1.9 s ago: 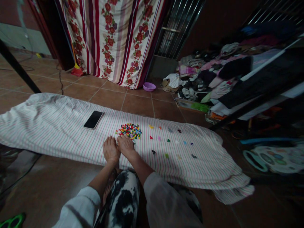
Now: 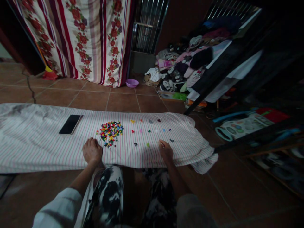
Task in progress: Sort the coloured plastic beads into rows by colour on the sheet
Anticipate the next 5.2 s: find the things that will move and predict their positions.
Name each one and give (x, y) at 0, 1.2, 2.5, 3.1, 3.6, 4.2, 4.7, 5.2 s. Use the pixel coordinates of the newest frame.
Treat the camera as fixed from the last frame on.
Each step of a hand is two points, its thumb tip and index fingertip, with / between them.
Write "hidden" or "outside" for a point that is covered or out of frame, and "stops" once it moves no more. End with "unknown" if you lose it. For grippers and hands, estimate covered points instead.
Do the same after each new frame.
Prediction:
tan plastic bead: hidden hidden hidden (96, 131) (98, 129) (122, 134) (156, 141) (161, 145)
right hand: (161, 144)/(159, 142) (158, 144)/(157, 142) (103, 134)/(101, 134) (100, 132)/(100, 133) (102, 130)/(100, 129) (124, 136)/(122, 134) (159, 144)/(157, 141) (163, 147)/(161, 145)

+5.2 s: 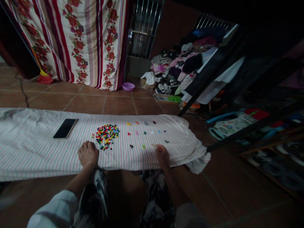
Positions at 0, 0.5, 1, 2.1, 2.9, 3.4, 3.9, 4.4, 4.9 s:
right hand: (158, 149)/(156, 146) (158, 148)/(156, 146) (157, 146)/(155, 144) (152, 145)/(151, 144) (153, 146)/(152, 144) (150, 141)/(148, 139) (113, 149)/(110, 150) (113, 146)/(110, 145) (112, 148)/(110, 147)

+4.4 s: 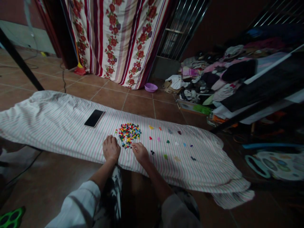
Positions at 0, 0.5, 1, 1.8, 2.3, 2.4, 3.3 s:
dark brown plastic bead: hidden (131, 147) (132, 147) (136, 147) (161, 140) (178, 138) (183, 132)
right hand: (134, 147)/(130, 145) (133, 149)/(131, 147) (134, 149)/(131, 147) (135, 150)/(133, 147) (159, 142)/(157, 140) (174, 139)/(173, 137) (184, 133)/(182, 132)

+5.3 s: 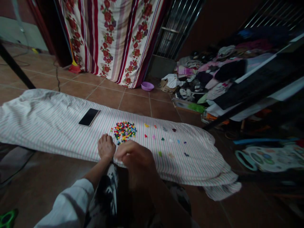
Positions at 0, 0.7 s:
right hand: (121, 145)/(117, 140) (127, 134)/(125, 136)

